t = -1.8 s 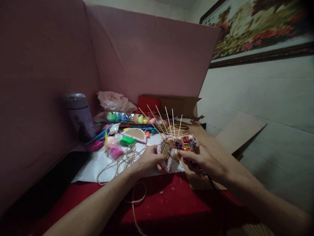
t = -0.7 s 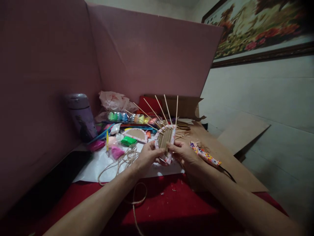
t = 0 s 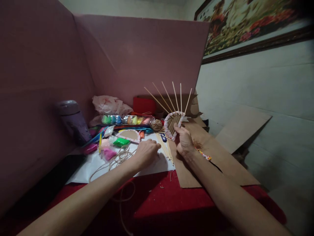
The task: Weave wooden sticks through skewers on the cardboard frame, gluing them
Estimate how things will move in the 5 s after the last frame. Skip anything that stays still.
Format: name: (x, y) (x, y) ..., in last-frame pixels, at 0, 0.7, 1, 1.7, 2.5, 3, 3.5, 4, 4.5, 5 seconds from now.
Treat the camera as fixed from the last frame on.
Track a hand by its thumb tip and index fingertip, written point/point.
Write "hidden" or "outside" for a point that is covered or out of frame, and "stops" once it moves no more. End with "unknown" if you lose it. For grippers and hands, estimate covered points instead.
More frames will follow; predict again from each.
semicircular cardboard frame with skewers: (174, 125) (176, 125) (174, 126) (157, 136) (153, 140) stops
thin wooden skewer: hidden hidden (148, 135) (129, 131) stops
left hand: (157, 149)/(158, 151) (158, 138)/(159, 141) (150, 134)/(149, 135) (141, 133)/(140, 136) (141, 135)/(138, 138) stops
right hand: (173, 124)/(175, 127) (176, 123)/(176, 128) (173, 125)/(173, 128) (157, 137)/(156, 137) (153, 142)/(151, 141) (153, 143)/(151, 142) stops

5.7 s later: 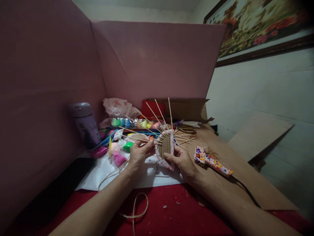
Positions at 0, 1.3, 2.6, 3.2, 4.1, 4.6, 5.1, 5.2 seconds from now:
semicircular cardboard frame with skewers: (165, 147) (168, 156) stops
left hand: (155, 141)/(150, 142) (159, 144)/(154, 144) stops
right hand: (165, 154)/(162, 146) (166, 157)/(165, 150) stops

